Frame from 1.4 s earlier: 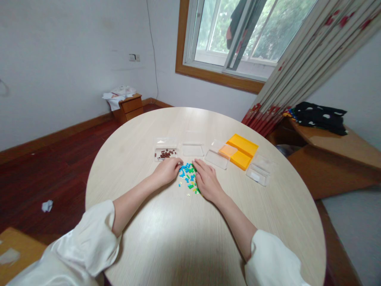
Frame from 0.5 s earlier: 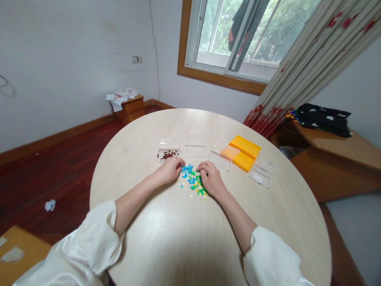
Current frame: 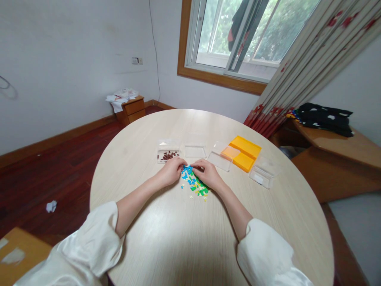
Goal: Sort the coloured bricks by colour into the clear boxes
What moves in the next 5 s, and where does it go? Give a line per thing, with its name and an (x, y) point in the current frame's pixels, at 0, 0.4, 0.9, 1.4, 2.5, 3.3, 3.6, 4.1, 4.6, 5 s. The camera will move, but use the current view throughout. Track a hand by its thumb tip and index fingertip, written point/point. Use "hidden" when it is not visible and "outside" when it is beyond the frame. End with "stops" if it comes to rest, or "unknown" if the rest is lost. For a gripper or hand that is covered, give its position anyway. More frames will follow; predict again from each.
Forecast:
small blue brick: (190, 166) (195, 163) (201, 158) (191, 158) stops
left hand: (180, 166)/(187, 167) (183, 164)/(189, 162) (189, 166)/(191, 157) (185, 162)/(188, 160) (184, 160)/(186, 164) (184, 160)/(186, 165) (184, 160)/(185, 165) (181, 163)/(183, 164) (180, 165)/(183, 166) (180, 166)/(183, 169)
right hand: (193, 169)/(188, 168) (197, 163)/(194, 164) (203, 159)/(199, 158) (199, 162)/(194, 156) (192, 172)/(186, 175) (195, 168)/(190, 171) (192, 172)/(188, 172) (197, 167)/(190, 167) (198, 166)/(190, 161) (192, 174)/(184, 174)

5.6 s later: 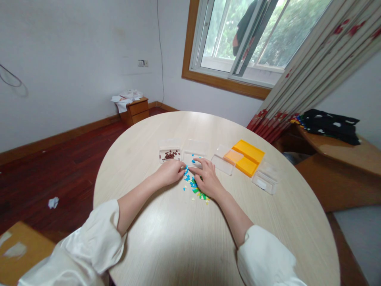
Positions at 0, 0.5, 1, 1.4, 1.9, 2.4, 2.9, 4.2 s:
small blue brick: hidden hidden hidden hidden hidden hidden (188, 173) (194, 167)
left hand: (185, 171)/(185, 174) (183, 171)/(187, 173) (187, 174)/(189, 173) (184, 172)/(188, 173) (185, 173)/(184, 175) (182, 171)/(184, 173) (184, 158)/(186, 157) (185, 173)/(188, 173)
right hand: (197, 174)/(187, 170) (197, 172)/(192, 171) (194, 173)/(190, 173) (197, 171)/(191, 172) (189, 178)/(183, 176) (189, 175)/(186, 177) (191, 176)/(186, 177) (197, 168)/(192, 168)

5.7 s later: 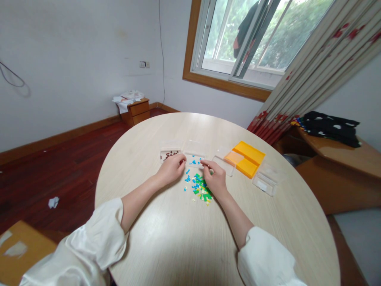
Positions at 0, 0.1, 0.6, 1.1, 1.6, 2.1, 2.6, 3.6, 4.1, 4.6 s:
left hand: (184, 163)/(186, 164) (184, 160)/(185, 162) (184, 161)/(187, 161) (186, 163)/(188, 164) (189, 176)/(194, 177) (187, 176)/(191, 179) (187, 175)/(190, 178) (187, 173)/(188, 176) (184, 164)/(187, 166) (184, 163)/(186, 164)
right hand: (205, 166)/(199, 162) (199, 170)/(192, 168) (187, 177)/(184, 176) (193, 175)/(186, 175) (200, 174)/(194, 177) (198, 180)/(193, 178) (197, 172)/(194, 174) (197, 175)/(193, 176) (198, 175)/(192, 176) (204, 168)/(197, 164)

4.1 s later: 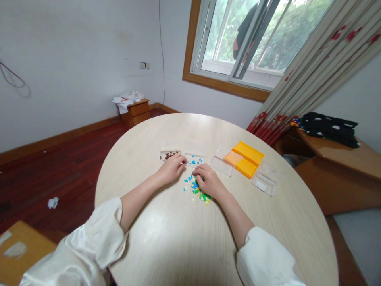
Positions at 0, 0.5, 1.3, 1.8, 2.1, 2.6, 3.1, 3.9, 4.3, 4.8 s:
small blue brick: hidden hidden (190, 176) (197, 166) (206, 159) hidden hidden hidden hidden hidden
small blue brick: hidden hidden hidden hidden hidden (186, 182) (186, 181) (192, 168) (203, 159) hidden
left hand: (184, 164)/(187, 166) (184, 163)/(186, 164) (186, 162)/(189, 161) (187, 176)/(190, 179) (187, 178)/(192, 182) (185, 171)/(188, 172) (183, 164)/(187, 164) (182, 163)/(186, 163) (185, 163)/(187, 163) (186, 160)/(187, 160)
right hand: (198, 175)/(191, 176) (203, 168)/(196, 164) (194, 176)/(189, 176) (199, 167)/(196, 169) (207, 160)/(205, 159) (196, 171)/(192, 173) (188, 181)/(183, 182) (193, 168)/(191, 170) (205, 160)/(203, 160) (205, 160)/(203, 161)

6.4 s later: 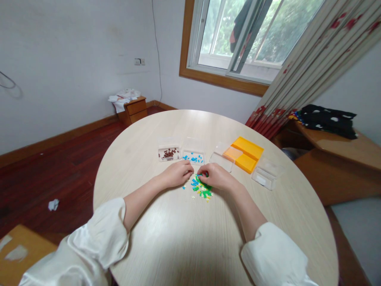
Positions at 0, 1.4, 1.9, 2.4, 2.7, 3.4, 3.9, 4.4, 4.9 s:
small blue brick: (198, 175) (202, 164) (207, 154) hidden hidden hidden hidden hidden hidden
small blue brick: hidden hidden hidden hidden (210, 174) (213, 161) (208, 153) hidden hidden
right hand: (202, 177)/(198, 179) (201, 167)/(201, 168) (208, 155)/(207, 150) (214, 174)/(211, 177) (213, 177)/(210, 178) (215, 163)/(212, 164) (209, 155)/(205, 152) (210, 172)/(206, 176) (210, 175)/(206, 178)

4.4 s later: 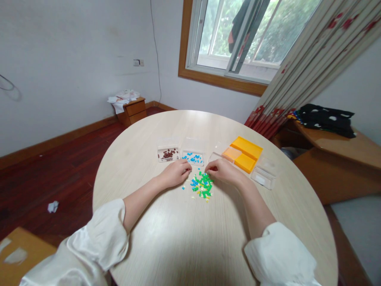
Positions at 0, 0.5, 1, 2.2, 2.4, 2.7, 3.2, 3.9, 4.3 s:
small blue brick: hidden hidden (194, 184) (184, 155) (185, 155) hidden hidden hidden hidden
left hand: (189, 171)/(191, 173) (191, 173)/(192, 175) (190, 185)/(193, 187) (183, 156)/(185, 157) (183, 157)/(187, 154) (187, 159)/(189, 158) (191, 180)/(193, 182) (192, 174)/(193, 175) (183, 156)/(185, 156)
right hand: (210, 172)/(205, 176) (209, 175)/(205, 178) (208, 174)/(208, 178) (208, 173)/(201, 174) (205, 172)/(197, 173) (203, 170)/(195, 170) (207, 173)/(204, 175) (202, 160)/(198, 161) (201, 181)/(195, 183)

